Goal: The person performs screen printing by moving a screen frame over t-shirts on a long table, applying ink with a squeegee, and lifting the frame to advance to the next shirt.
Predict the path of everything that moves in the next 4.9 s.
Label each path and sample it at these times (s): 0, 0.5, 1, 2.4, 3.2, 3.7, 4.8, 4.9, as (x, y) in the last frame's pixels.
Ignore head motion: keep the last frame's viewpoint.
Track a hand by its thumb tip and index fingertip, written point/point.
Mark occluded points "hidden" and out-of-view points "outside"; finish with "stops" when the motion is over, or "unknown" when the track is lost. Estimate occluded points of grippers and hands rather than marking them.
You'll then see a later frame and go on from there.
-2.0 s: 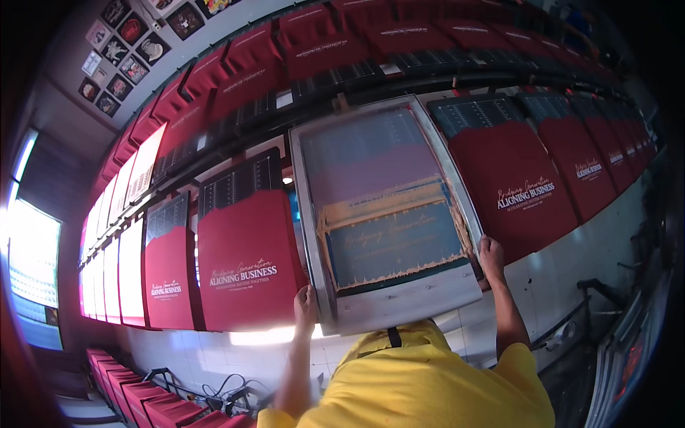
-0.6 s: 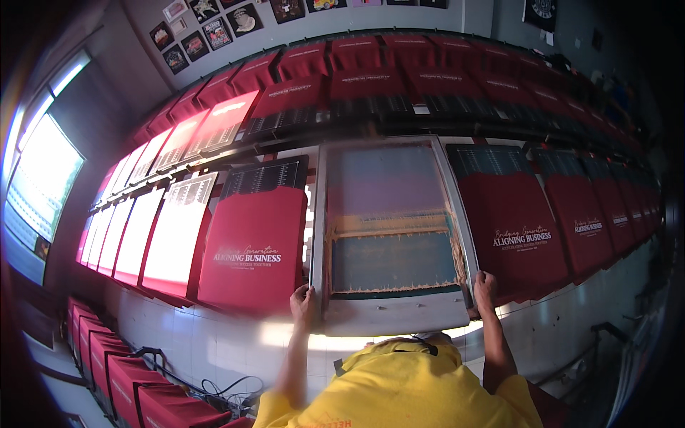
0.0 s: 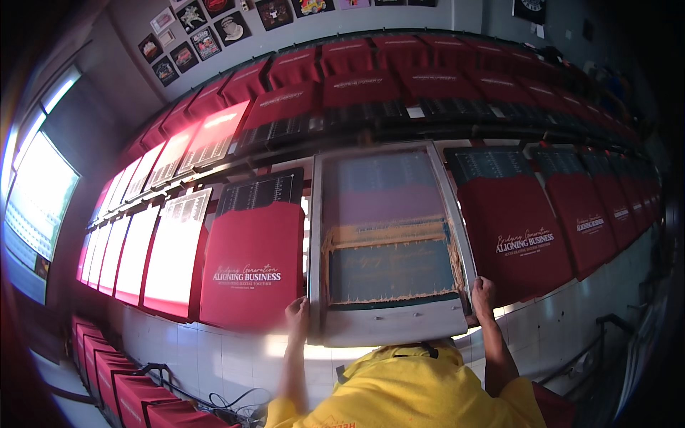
metal screen printing frame: (385, 233) (386, 236) (387, 239) (387, 239) (391, 241) (388, 240) (274, 250) (268, 248)
metal-handled squeegee: (394, 322) (397, 322) (394, 314) (390, 286) (396, 319) (391, 321) (276, 328) (272, 324)
left hand: (306, 299)/(308, 297) (306, 301)/(301, 295) (335, 328)/(343, 314) (327, 296)/(336, 285) (323, 315)/(315, 299) (307, 299)/(310, 305) (212, 299)/(219, 301) (210, 297)/(217, 298)
right hand: (478, 276)/(475, 282) (475, 281)/(478, 275) (455, 316)/(447, 299) (454, 286)/(448, 276) (458, 298)/(470, 284) (469, 281)/(470, 283) (360, 302)/(362, 310) (352, 299)/(356, 307)

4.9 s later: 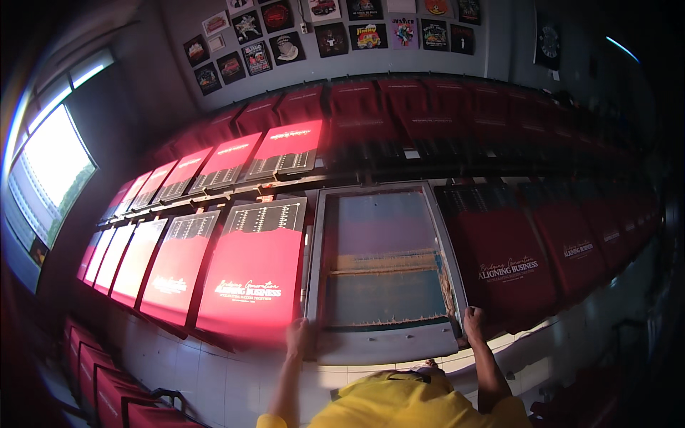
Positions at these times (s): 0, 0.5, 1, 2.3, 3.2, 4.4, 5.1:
metal-handled squeegee: (387, 342) (385, 340) (384, 341) (378, 282) (379, 274) (386, 325) (380, 303)
left hand: (304, 320)/(308, 321) (304, 316)/(309, 322) (308, 320)/(311, 322) (380, 363)/(388, 370) (379, 364)/(388, 373) (332, 334)/(336, 325) (329, 312)/(334, 298)
right hand: (467, 306)/(467, 315) (464, 305)/(463, 311) (461, 305)/(463, 307) (398, 286)/(395, 277) (396, 282)/(395, 271) (442, 326)/(438, 316) (435, 300)/(433, 296)

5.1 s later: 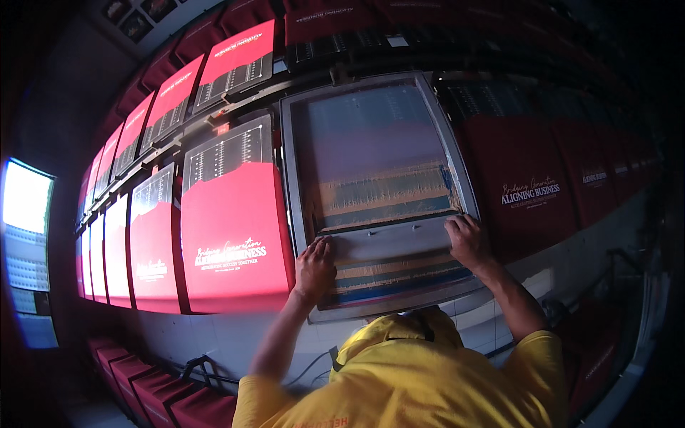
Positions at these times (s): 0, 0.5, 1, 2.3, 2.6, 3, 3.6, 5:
metal screen printing frame: (378, 187) (378, 187) (378, 187) (332, 192) (266, 216) (241, 221) (236, 216) (232, 221)
metal-handled squeegee: (387, 240) (384, 227) (398, 282) (361, 301) (296, 314) (265, 304) (261, 305) (239, 309)
left hand: (327, 259)/(330, 241) (321, 246)/(324, 234) (340, 310)/(344, 288) (262, 283)/(265, 279) (209, 291)/(216, 291) (193, 283)/(200, 284) (192, 284)/(197, 284) (209, 316)/(208, 303)
right hand: (453, 231)/(450, 226) (455, 222)/(453, 214) (447, 293)/(456, 268) (465, 237)/(468, 239) (394, 260)/(405, 261) (345, 258)/(358, 255) (343, 256)/(349, 260) (282, 314)/(279, 308)

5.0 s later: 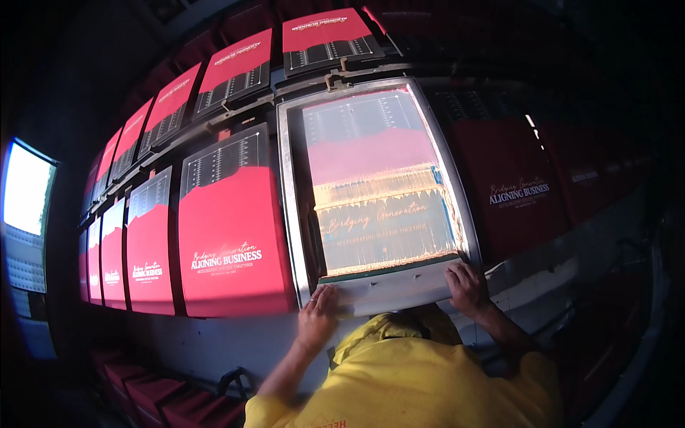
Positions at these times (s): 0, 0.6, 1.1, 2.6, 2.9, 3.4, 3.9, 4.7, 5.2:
metal screen printing frame: (375, 187) (375, 187) (375, 187) (305, 209) (238, 232) (231, 225) (235, 222) (230, 231) (230, 231)
metal-handled squeegee: (392, 288) (373, 209) (393, 284) (330, 310) (267, 321) (255, 313) (258, 311) (241, 312) (235, 253)
left hand: (329, 310)/(335, 291) (309, 225)/(315, 215) (325, 314)/(333, 291) (229, 295)/(238, 295) (186, 302)/(196, 308) (180, 293)/(187, 302) (188, 292)/(193, 296) (228, 344)/(240, 346) (236, 332)/(242, 343)
right hand: (452, 279)/(450, 272) (436, 203)/(434, 195) (441, 292)/(444, 273) (428, 257)/(427, 250) (358, 276)/(358, 269) (341, 273)/(344, 265) (338, 274)/(341, 269) (254, 333)/(236, 312) (249, 265)/(239, 249)

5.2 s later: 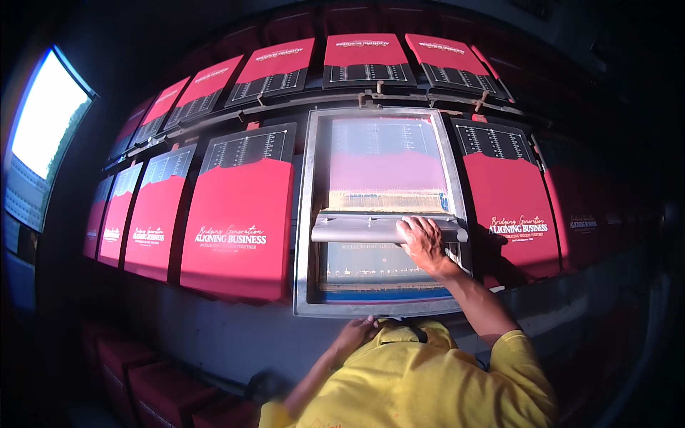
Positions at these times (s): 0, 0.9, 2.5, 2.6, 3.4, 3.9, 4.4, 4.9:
metal-handled squeegee: (387, 229) (386, 277) (386, 303) (386, 303) (386, 303) (384, 293) (385, 298) (385, 225)
left hand: (373, 316)/(378, 329) (375, 319)/(382, 329) (323, 311)/(314, 281) (300, 291)/(291, 276) (297, 290)/(290, 278) (320, 315)/(330, 299) (320, 309)/(331, 288) (321, 227)/(330, 220)
right hand: (403, 243)/(400, 225) (404, 289)/(405, 275) (456, 288)/(463, 271) (471, 274)/(475, 264) (464, 277)/(472, 266) (441, 307)/(436, 286) (447, 305)/(443, 290) (444, 232)/(439, 220)

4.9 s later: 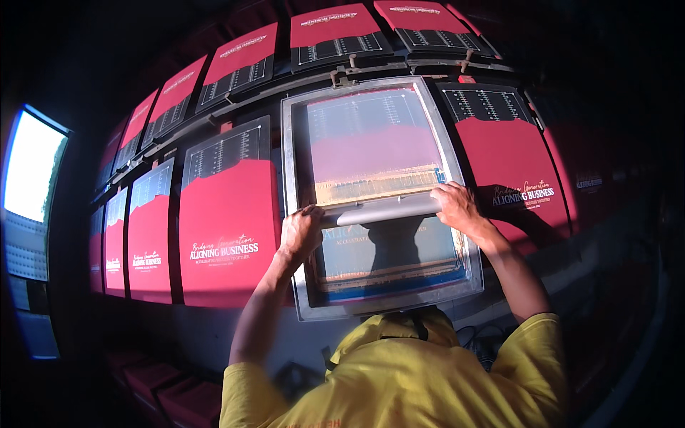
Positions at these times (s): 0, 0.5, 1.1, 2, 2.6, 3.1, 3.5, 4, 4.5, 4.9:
metal screen printing frame: (375, 189) (375, 189) (380, 184) (353, 192) (244, 213) (239, 212) (238, 211) (224, 220) stops
metal-handled squeegee: (379, 210) (390, 282) (392, 284) (369, 301) (259, 303) (254, 298) (255, 298) (225, 305) (224, 293) (229, 298)
left hand: (312, 222)/(320, 213) (324, 302)/(331, 280) (315, 292)/(302, 272) (263, 280)/(269, 277) (187, 282)/(193, 281) (183, 276)/(190, 279) (188, 277)/(191, 275) (189, 310)/(186, 294) (192, 302)/(194, 291) (197, 303)/(198, 290)
right hand: (443, 208)/(437, 196) (455, 279)/(450, 265) (462, 259)/(471, 243) (468, 247)/(468, 244) (343, 262)/(346, 256) (340, 259)/(344, 253) (337, 260)/(340, 256) (281, 317)/(277, 295) (271, 306)/(262, 293) (271, 301)/(265, 293)

